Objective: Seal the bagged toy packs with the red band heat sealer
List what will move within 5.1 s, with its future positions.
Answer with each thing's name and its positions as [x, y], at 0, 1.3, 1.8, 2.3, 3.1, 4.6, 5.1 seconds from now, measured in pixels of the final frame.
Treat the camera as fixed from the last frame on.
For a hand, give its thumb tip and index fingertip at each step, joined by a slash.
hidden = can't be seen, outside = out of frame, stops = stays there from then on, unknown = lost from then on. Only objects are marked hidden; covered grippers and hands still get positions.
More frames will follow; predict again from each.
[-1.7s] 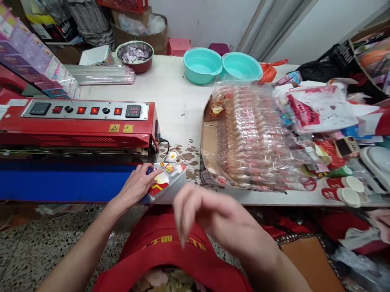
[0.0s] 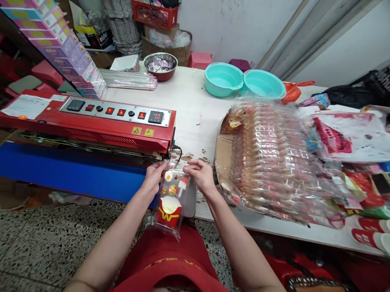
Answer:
bagged fries toy pack: hidden [236, 190] [272, 172] [179, 193] [168, 183] [167, 188] [164, 188]
left hand: [170, 162]/[167, 165] [225, 184]/[232, 188] [281, 152]/[272, 125] [179, 189]/[180, 175] [143, 183]/[141, 182] [168, 204]/[165, 181] [167, 203]/[167, 181]
right hand: [183, 168]/[187, 163] [250, 207]/[246, 204] [317, 148]/[308, 154] [212, 163]/[205, 166] [191, 169]/[196, 175] [174, 183]/[171, 177] [168, 182]/[168, 180]

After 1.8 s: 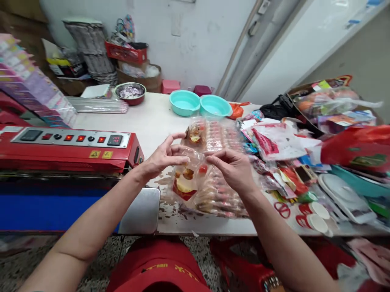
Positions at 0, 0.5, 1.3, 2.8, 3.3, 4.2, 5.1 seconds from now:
bagged fries toy pack: [188, 177] [127, 207] [124, 199] [122, 205] [118, 205] [126, 201] [124, 211]
left hand: [187, 162]/[188, 142] [130, 204]/[137, 190] [101, 204]/[101, 204] [129, 222]/[127, 199] [129, 221]/[129, 199] [128, 220]/[128, 198] [141, 191]/[143, 192]
right hand: [208, 156]/[210, 161] [159, 175]/[158, 179] [148, 183]/[156, 188] [135, 200]/[133, 194] [129, 199]/[130, 197] [150, 190]/[154, 185] [144, 199]/[147, 189]

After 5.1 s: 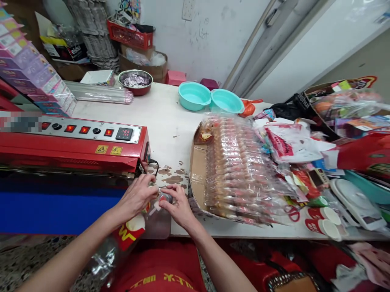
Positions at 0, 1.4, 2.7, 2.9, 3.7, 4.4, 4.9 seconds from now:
bagged fries toy pack: [139, 219] [131, 221] hidden hidden outside hidden hidden
bagged fries toy pack: [206, 134] [206, 134] [208, 131] [208, 128] [156, 220] [105, 218] hidden
bagged fries toy pack: hidden hidden hidden hidden [198, 129] [198, 129] [207, 127]
left hand: [153, 194]/[155, 195] [137, 179]/[135, 181] unknown
right hand: [158, 202]/[159, 191] [149, 184]/[153, 183] [217, 123]/[219, 123] [215, 118]/[219, 121] [158, 181]/[162, 180] [163, 152]/[166, 148] [217, 121]/[218, 122]

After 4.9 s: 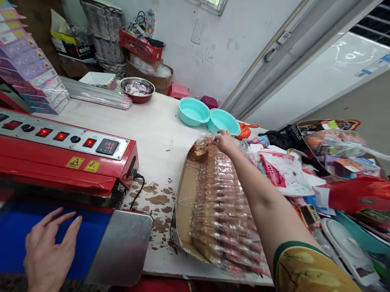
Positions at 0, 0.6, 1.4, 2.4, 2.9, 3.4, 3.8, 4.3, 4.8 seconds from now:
bagged fries toy pack: [202, 148] [194, 174] [133, 258] [79, 257] hidden hidden hidden hidden hidden
bagged fries toy pack: hidden hidden [189, 169] [189, 169] [194, 163] [197, 159] [181, 186] [115, 271] outside
left hand: [79, 218]/[75, 215] [123, 219]/[123, 213] [146, 195]/[147, 190] [97, 208]/[91, 204] unknown
right hand: [213, 143]/[214, 144] [198, 157]/[201, 159] [163, 208]/[168, 207] [116, 195]/[125, 193] [189, 167]/[196, 169] [187, 165]/[200, 168] [167, 200]/[196, 192] [155, 213]/[157, 201] [132, 219]/[134, 215]

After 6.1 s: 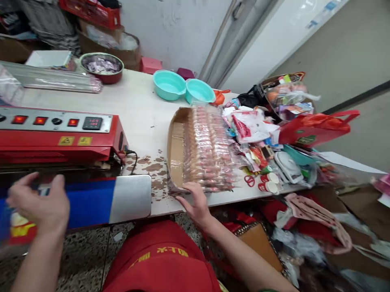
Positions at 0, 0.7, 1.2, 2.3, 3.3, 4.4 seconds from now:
bagged fries toy pack: [182, 190] [222, 183] [150, 194] [115, 202] [129, 193] [123, 196]
right hand: [179, 196]/[182, 187] [235, 176]/[237, 179] [166, 161]/[169, 165] [138, 178]/[139, 178] [145, 176]/[151, 174] [128, 188]/[126, 184]

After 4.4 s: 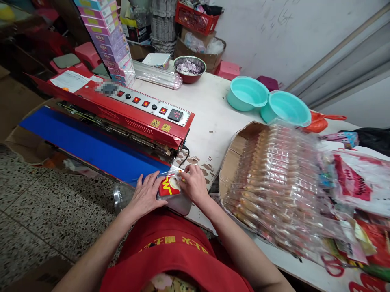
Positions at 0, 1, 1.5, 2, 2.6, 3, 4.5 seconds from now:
bagged fries toy pack: [172, 184] [178, 184] [180, 181] [180, 182] [168, 199] [173, 197] [132, 170]
left hand: [164, 199]/[164, 178] [164, 199]/[163, 180] [173, 191]/[179, 179] [176, 177]/[179, 179] [194, 171]/[195, 172] [191, 165]/[187, 159] [158, 156]/[149, 144]
right hand: [178, 180]/[178, 176] [198, 176]/[195, 176] [192, 185]/[200, 172] [192, 184]/[198, 171] [187, 188]/[189, 172] [197, 177]/[197, 179] [245, 230]/[263, 226]

